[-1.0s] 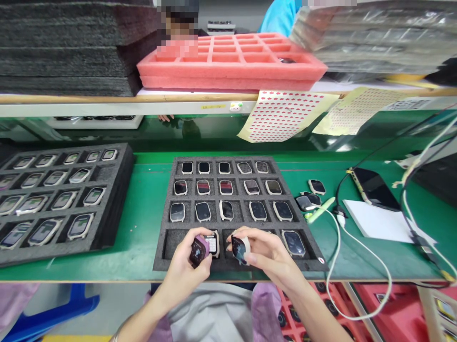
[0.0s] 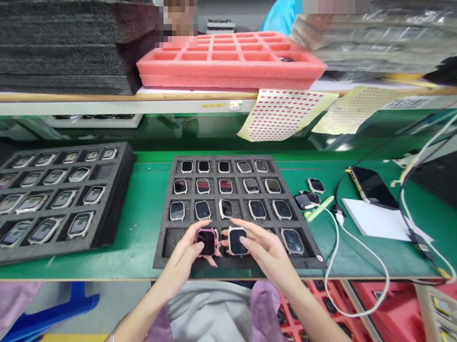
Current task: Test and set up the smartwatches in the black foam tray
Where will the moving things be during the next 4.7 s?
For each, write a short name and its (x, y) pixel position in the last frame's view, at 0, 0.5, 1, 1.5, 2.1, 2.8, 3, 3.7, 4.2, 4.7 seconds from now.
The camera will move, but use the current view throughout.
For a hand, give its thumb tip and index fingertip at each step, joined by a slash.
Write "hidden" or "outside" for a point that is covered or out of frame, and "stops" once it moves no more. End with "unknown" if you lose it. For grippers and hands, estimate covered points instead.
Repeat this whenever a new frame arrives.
purple smartwatch: (206, 241) (201, 247) (204, 245) (202, 247) (202, 250) (201, 249) (201, 249) (205, 240) (207, 243) (206, 245)
silver smartwatch: (238, 241) (234, 240) (238, 244) (237, 248) (238, 252) (238, 251) (238, 251) (239, 238) stops
left hand: (203, 239)/(210, 220) (213, 250)/(211, 229) (216, 249)/(214, 228) (212, 252)/(213, 233) (211, 254)/(214, 236) (210, 253)/(212, 234) (210, 252)/(211, 232) (207, 239)/(210, 219) (206, 239)/(213, 223) (207, 247)/(212, 225)
right hand: (240, 237)/(232, 219) (243, 238)/(233, 217) (243, 248)/(236, 229) (243, 253)/(235, 234) (243, 258)/(233, 236) (243, 255)/(235, 236) (243, 255)/(234, 236) (244, 236)/(234, 214) (241, 236)/(233, 217) (233, 253)/(232, 215)

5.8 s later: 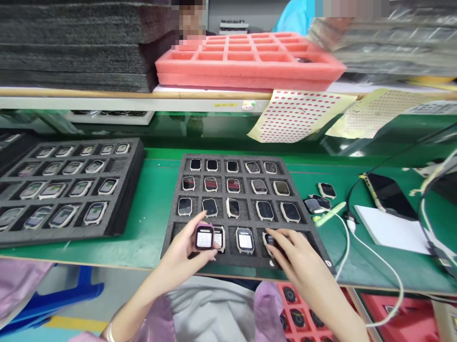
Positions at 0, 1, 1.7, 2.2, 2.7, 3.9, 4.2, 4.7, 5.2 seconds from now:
purple smartwatch: (204, 237) (187, 239) stops
silver smartwatch: (270, 241) (274, 216) (274, 222) (270, 223) (266, 225) (266, 229) (266, 230) (265, 234) (260, 216)
silver smartwatch: (185, 206) (188, 206) (200, 193) (205, 205) (205, 206) (204, 205) (204, 205) (205, 206) (223, 202)
left hand: (211, 246)/(205, 211) (192, 203)/(185, 205) (201, 186)/(203, 184) (214, 208)/(215, 191) (211, 210)/(213, 192) (211, 210)/(212, 187) (211, 210)/(212, 187) (212, 210)/(213, 190) (223, 204)/(226, 192)
right hand: (272, 242)/(265, 230) (284, 216)/(274, 195) (281, 219)/(268, 203) (275, 224)/(265, 206) (269, 226)/(261, 210) (269, 229)/(258, 213) (269, 232)/(257, 214) (269, 233)/(258, 216) (264, 214)/(250, 194)

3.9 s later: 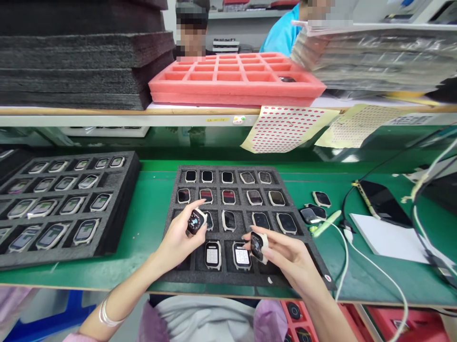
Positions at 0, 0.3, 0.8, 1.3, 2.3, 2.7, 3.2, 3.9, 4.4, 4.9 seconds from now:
silver smartwatch: (258, 246) (258, 247) (257, 250) (252, 232) (250, 239) (258, 244) (279, 251) (272, 255) (267, 250) (266, 251)
silver smartwatch: (196, 221) (196, 221) (197, 223) (214, 219) (217, 227) (216, 228) (184, 218) stops
silver smartwatch: (209, 221) (209, 221) (209, 221) (209, 221) (209, 221) (209, 221) (209, 221) (211, 222) (229, 230) (217, 215)
left hand: (204, 225)/(205, 201) (205, 225)/(205, 201) (205, 225)/(206, 203) (216, 219)/(219, 206) (225, 226)/(222, 217) (224, 224)/(222, 217) (189, 224)/(191, 207) (212, 223)/(212, 215) (231, 226)/(229, 213) (221, 210)/(220, 198)
right hand: (263, 245)/(252, 226) (262, 248)/(251, 228) (262, 249)/(251, 230) (257, 229)/(243, 207) (258, 240)/(248, 207) (268, 243)/(257, 211) (286, 245)/(267, 228) (281, 254)/(264, 232) (274, 247)/(259, 228) (273, 250)/(258, 230)

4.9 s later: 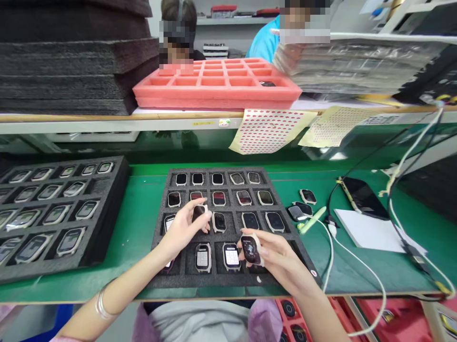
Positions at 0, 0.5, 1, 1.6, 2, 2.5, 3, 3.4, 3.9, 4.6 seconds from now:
silver smartwatch: (251, 249) (249, 248) (253, 244) (252, 246) (253, 240) (256, 243) (248, 239) (249, 242) (248, 242) (260, 274)
silver smartwatch: (201, 216) (201, 220) (200, 220) (200, 220) (196, 218) (197, 220) (211, 228) (212, 230) (212, 231) (207, 227)
left hand: (208, 210)/(208, 199) (208, 223)/(209, 205) (207, 224)/(210, 205) (206, 224)/(211, 205) (204, 221)/(207, 203) (205, 223)/(209, 205) (214, 235)/(220, 214) (212, 237)/(220, 217) (214, 236)/(220, 219) (215, 232)/(213, 212)
right hand: (257, 247)/(244, 228) (255, 244)/(243, 226) (260, 243)/(249, 225) (257, 244)/(247, 226) (258, 238)/(247, 221) (261, 238)/(250, 222) (256, 233)/(242, 215) (253, 236)/(243, 218) (246, 252)/(243, 221) (289, 251)/(284, 248)

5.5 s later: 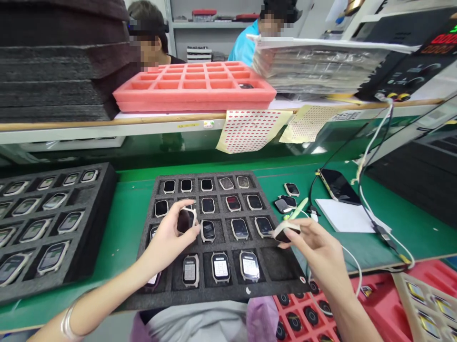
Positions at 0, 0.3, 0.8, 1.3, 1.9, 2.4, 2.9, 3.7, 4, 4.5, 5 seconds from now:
silver smartwatch: (187, 220) (200, 221) (201, 227) (204, 233) (201, 230) (201, 231) (202, 229) (209, 229) (211, 230) (204, 229) (206, 235)
silver smartwatch: (287, 230) (251, 221) (235, 227) (236, 237) (239, 238) (238, 240) (237, 242) (239, 234) (240, 234) (234, 235) (240, 241)
left hand: (199, 226)/(195, 203) (211, 225)/(209, 206) (209, 232)/(212, 216) (211, 239)/(218, 221) (207, 237)/(215, 218) (206, 236)/(214, 216) (208, 234)/(215, 212) (210, 232)/(217, 215) (212, 235)/(220, 217) (212, 234)/(214, 219) (213, 242)/(218, 225)
right hand: (284, 230)/(284, 226) (252, 216)/(245, 206) (239, 225)/(228, 213) (240, 241)/(233, 223) (241, 242)/(233, 225) (241, 247)/(233, 229) (240, 248)/(232, 230) (241, 231)/(229, 214) (240, 232)/(230, 214) (242, 232)/(229, 211) (247, 247)/(234, 228)

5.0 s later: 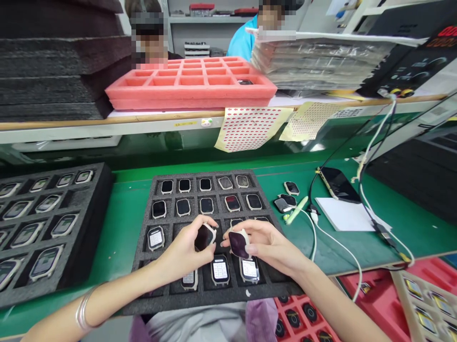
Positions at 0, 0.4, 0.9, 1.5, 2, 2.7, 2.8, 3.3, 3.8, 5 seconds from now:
silver smartwatch: (205, 237) (204, 235) (203, 236) (203, 234) (203, 235) (208, 230) (209, 231) (210, 233) (208, 231) (184, 231)
silver smartwatch: (240, 244) (240, 245) (241, 247) (239, 245) (244, 246) (239, 236) (239, 236) (239, 238) (236, 233) (239, 244)
left hand: (212, 244)/(217, 226) (209, 243)/(215, 227) (208, 241)/(214, 227) (208, 241)/(213, 226) (207, 241)/(213, 226) (209, 229)/(216, 216) (209, 229)/(216, 217) (216, 230)/(218, 219) (216, 226)/(217, 219) (213, 235)/(214, 234)
right hand: (247, 250)/(233, 230) (246, 250)/(235, 230) (247, 249)/(235, 231) (245, 250)/(235, 232) (250, 250)/(239, 231) (241, 229)/(230, 216) (241, 230)/(230, 216) (241, 232)/(230, 214) (244, 229)/(233, 206) (243, 247)/(230, 227)

